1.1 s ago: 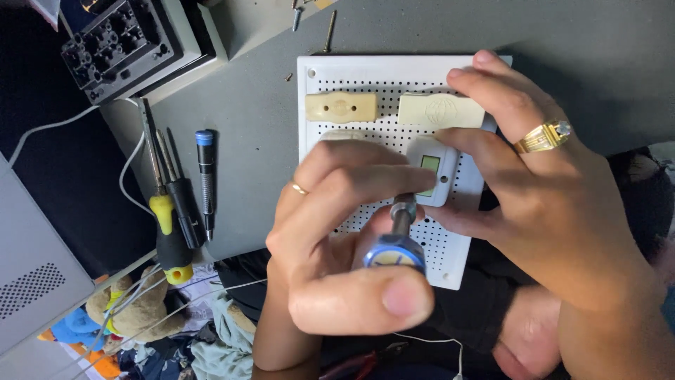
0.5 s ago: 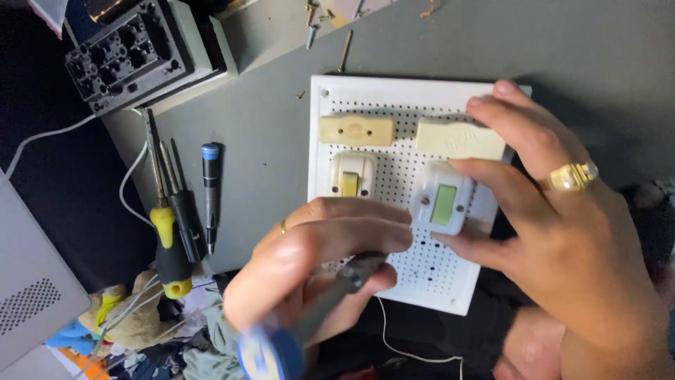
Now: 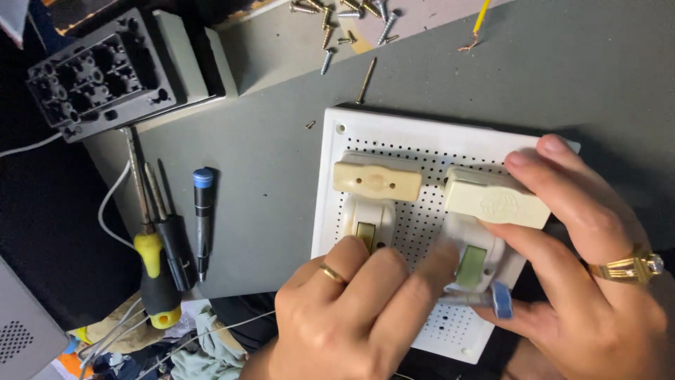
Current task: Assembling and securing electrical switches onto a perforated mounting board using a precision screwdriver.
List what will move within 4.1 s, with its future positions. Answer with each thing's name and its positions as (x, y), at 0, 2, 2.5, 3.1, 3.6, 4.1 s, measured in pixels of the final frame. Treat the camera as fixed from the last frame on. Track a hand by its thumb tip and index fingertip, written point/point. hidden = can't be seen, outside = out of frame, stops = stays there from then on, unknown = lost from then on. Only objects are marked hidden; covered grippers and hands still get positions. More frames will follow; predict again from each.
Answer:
precision screwdriver with grey handle and blue cap: (464, 300) hidden (315, 329) (372, 342) outside outside
left hand: (431, 258)/(446, 238) (388, 252)/(435, 250) (389, 345)/(338, 233) (446, 337)/(441, 280) (468, 330)/(473, 306) outside
right hand: (464, 290)/(491, 225) (478, 269)/(496, 210) (454, 270)/(499, 212) (459, 259)/(495, 217) (486, 276)/(485, 239) (469, 275)/(493, 226)

